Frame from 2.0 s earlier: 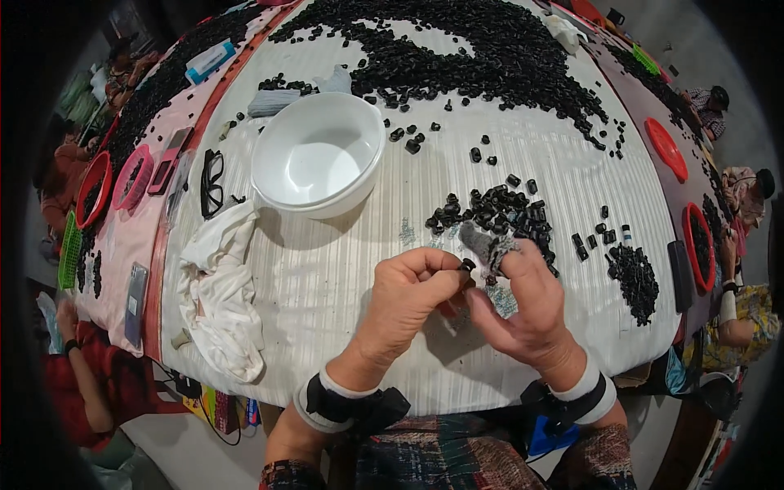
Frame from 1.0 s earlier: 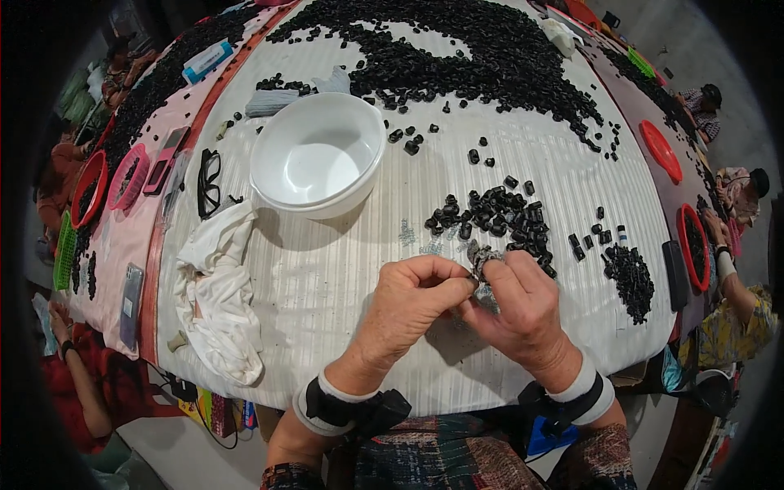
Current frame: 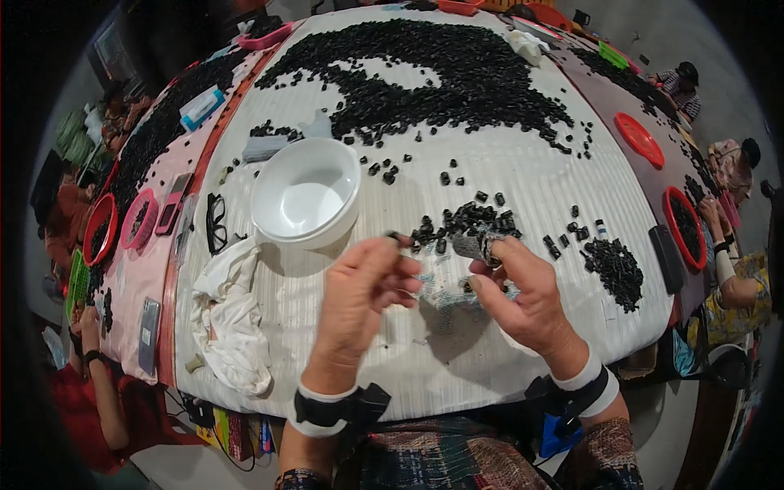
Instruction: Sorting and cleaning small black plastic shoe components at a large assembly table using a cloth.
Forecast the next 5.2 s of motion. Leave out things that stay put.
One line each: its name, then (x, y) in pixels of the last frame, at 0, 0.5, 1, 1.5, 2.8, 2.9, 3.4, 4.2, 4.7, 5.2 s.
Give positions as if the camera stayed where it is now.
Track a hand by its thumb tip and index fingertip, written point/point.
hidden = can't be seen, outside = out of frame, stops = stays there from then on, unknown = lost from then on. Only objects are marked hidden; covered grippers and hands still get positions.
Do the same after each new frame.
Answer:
small black plastic barrel: (394, 238) (310, 196) hidden hidden hidden hidden hidden hidden hidden hidden
small black plastic barrel: hidden hidden hidden (477, 279) (432, 269) (431, 268) (435, 273) (450, 285) (457, 290) (459, 291)
left hand: (384, 245)/(400, 243) (300, 196)/(315, 194) (313, 200)/(324, 195) (415, 257)/(423, 252) (427, 273)/(430, 264) (428, 272)/(431, 264) (429, 276)/(433, 265) (451, 291)/(450, 282) (459, 299)/(458, 290) (459, 301)/(459, 291)
right hand: (472, 286)/(478, 262) (507, 277)/(503, 279) (519, 274)/(518, 257) (495, 279)/(481, 260) (506, 274)/(494, 259) (509, 278)/(497, 266) (509, 266)/(498, 253) (487, 277)/(487, 239) (471, 286)/(473, 248) (473, 290)/(475, 279)

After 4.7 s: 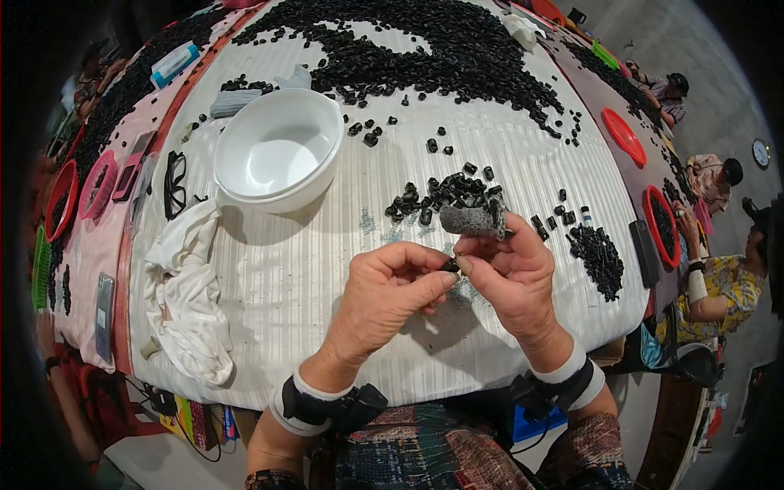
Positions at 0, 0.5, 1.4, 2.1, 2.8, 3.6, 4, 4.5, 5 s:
small black plastic barrel: (448, 266) (449, 267) (454, 265) (451, 266) (423, 234) (443, 255) (445, 257) (444, 261) (439, 261)
left hand: (450, 276)/(447, 266) (449, 279)/(448, 267) (451, 277)/(450, 263) (448, 276)/(449, 263) (420, 244)/(418, 230) (439, 265)/(438, 251) (442, 269)/(443, 254) (443, 270)/(443, 260) (433, 266)/(435, 262)
right hand: (464, 262)/(469, 220) (464, 267)/(471, 254) (469, 267)/(479, 251) (469, 272)/(475, 260) (475, 271)/(463, 256) (478, 248)/(484, 237) (468, 253)/(474, 242) (465, 261)/(470, 252) (451, 282)/(460, 257)

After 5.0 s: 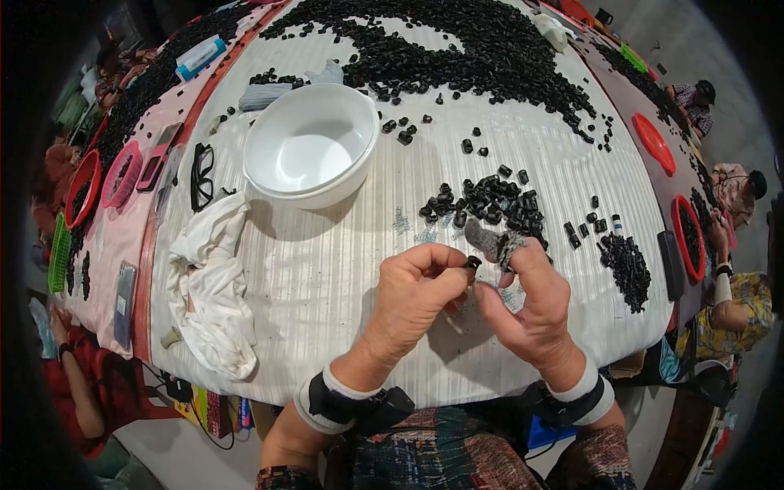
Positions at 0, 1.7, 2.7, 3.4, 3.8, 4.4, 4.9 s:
white plastic bowl: (311, 145) (311, 145) (311, 145) (311, 145) (322, 155) (330, 167) (329, 169)
small black plastic barrel: (472, 265) (483, 276) (485, 279) (345, 155) (362, 190) stops
left hand: (466, 270)/(467, 265) (470, 271)/(476, 272) (468, 273)/(471, 268) (337, 173)/(327, 165) (354, 202)/(341, 191) (405, 226)/(413, 220) (442, 237)/(446, 240)
right hand: (483, 287)/(495, 262) (479, 288)/(494, 276) (476, 292)/(500, 271) (547, 256)/(555, 242) (539, 255)/(530, 243) (527, 263)/(520, 243) (523, 249)/(519, 234)

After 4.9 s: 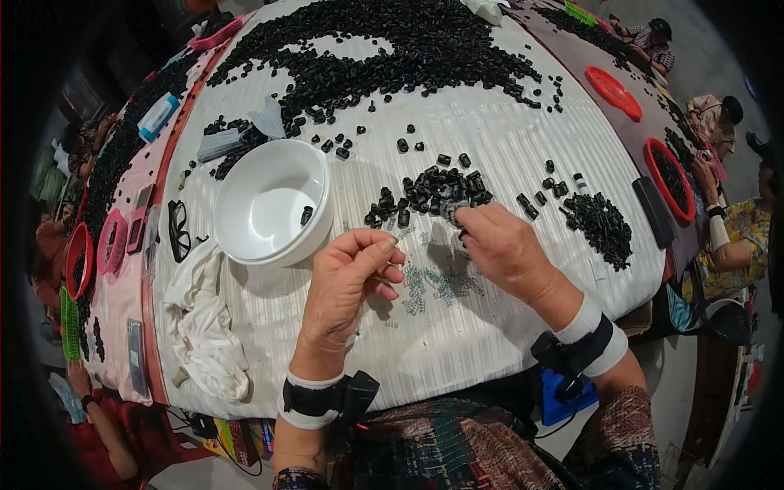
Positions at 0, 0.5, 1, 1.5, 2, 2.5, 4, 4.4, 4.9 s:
small black plastic barrel: hidden hidden hidden hidden hidden hidden (391, 235) (397, 237) (406, 243)
left hand: (384, 240)/(391, 242) (377, 238)/(384, 239) (413, 259)/(406, 244) (410, 251)/(414, 248) (411, 250)/(414, 252) (408, 256)/(409, 272) (392, 243)/(386, 229) (395, 246)/(393, 233) (402, 252)/(399, 239)
right hand: (475, 233)/(466, 219) (429, 244)/(416, 223) (430, 235)/(430, 201) (426, 241)/(427, 208) (425, 245)/(427, 227) (449, 241)/(445, 224) (459, 238)/(450, 220) (448, 246)/(439, 234) (457, 253)/(441, 237)

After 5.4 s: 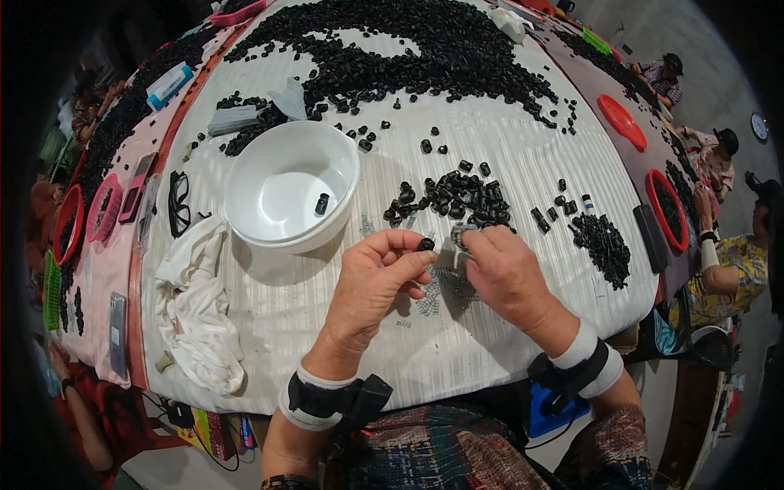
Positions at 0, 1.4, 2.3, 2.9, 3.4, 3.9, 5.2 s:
small black plastic barrel: (425, 245) (440, 252) (402, 222) (413, 230) (417, 234) (441, 251) (447, 259)
small black plastic plunger: hidden hidden (479, 250) (479, 250) (470, 248) (460, 247) (452, 251)
left hand: (428, 252)/(424, 244) (438, 262)/(437, 248) (403, 230)/(398, 219) (413, 239)/(408, 227) (419, 244)/(413, 233) (439, 262)/(436, 249) (446, 268)/(444, 258)
right hand: (477, 258)/(468, 246) (469, 257)/(465, 243) (513, 253)/(505, 241) (507, 248)/(500, 239) (489, 250)/(473, 240) (472, 249)/(472, 236) (459, 253)/(470, 235)

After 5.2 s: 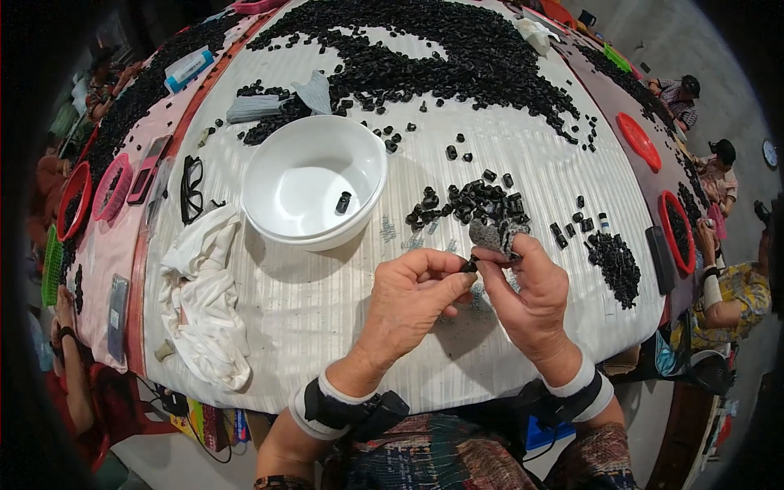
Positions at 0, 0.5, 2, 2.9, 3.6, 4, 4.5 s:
small black plastic barrel: (468, 267) (466, 267) (463, 272) (337, 170) (332, 198) (329, 213) (329, 213)
small black plastic plunger: (474, 260) (470, 264) hidden (341, 157) hidden hidden hidden
left hand: (467, 276)/(464, 266) (463, 273)/(465, 270) (450, 260)/(463, 270) (316, 183)/(328, 176) (330, 196)/(342, 195) (377, 212)/(382, 216) (433, 236)/(430, 234)
right hand: (481, 262)/(494, 245) (484, 272)/(489, 258) (458, 282)/(482, 260) (528, 254)/(537, 238) (497, 241)/(490, 227) (493, 233)/(485, 220) (469, 248)/(465, 216)

